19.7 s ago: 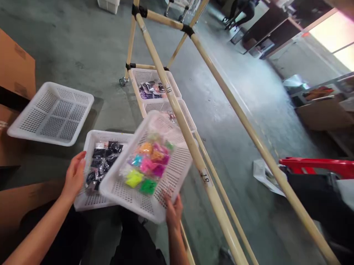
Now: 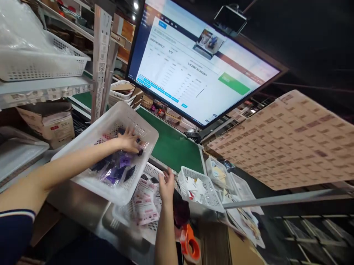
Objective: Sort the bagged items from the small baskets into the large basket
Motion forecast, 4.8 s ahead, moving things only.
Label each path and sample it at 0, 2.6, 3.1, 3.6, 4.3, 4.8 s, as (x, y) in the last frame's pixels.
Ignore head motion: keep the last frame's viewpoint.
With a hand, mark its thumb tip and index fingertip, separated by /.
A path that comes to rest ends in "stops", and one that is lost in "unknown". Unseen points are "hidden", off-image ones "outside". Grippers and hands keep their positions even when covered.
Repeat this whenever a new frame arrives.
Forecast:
small clear bag of dark pieces: hidden (158, 156) (152, 171) (152, 171) (152, 171) hidden
small bag of dark purple pieces: hidden (109, 144) (122, 153) (160, 191) stops
small bag of pale pink pieces: hidden (111, 138) (117, 142) (124, 146) hidden hidden
left hand: (135, 153)/(136, 144) (119, 145)/(110, 136) unknown
right hand: (159, 175)/(165, 170) (160, 165)/(158, 157) (123, 154)/(120, 144) (155, 172)/(158, 157) (170, 175)/(179, 162) (166, 171)/(165, 160)

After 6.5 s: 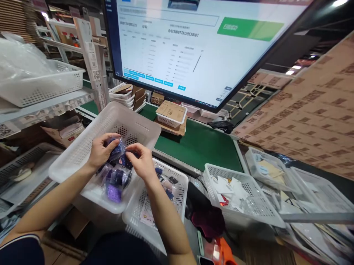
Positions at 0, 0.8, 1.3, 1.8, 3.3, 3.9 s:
bag of bright purple pieces: (113, 192) (113, 192) (113, 192) (113, 192) (123, 166) (132, 145)
bunch of navy blue bags: (116, 151) (124, 153) hidden hidden hidden hidden
small bag of pink and dark pieces: hidden hidden (130, 161) (147, 166) hidden hidden
clear bag of blue pieces: hidden hidden hidden (115, 155) (114, 176) (121, 162)
left hand: (119, 138)/(119, 137) (121, 141)/(127, 140) unknown
right hand: (127, 153)/(126, 151) (126, 158)/(128, 149) (126, 184)/(132, 160) (148, 172)/(143, 166) (128, 169)/(133, 152) (135, 149)/(136, 153)

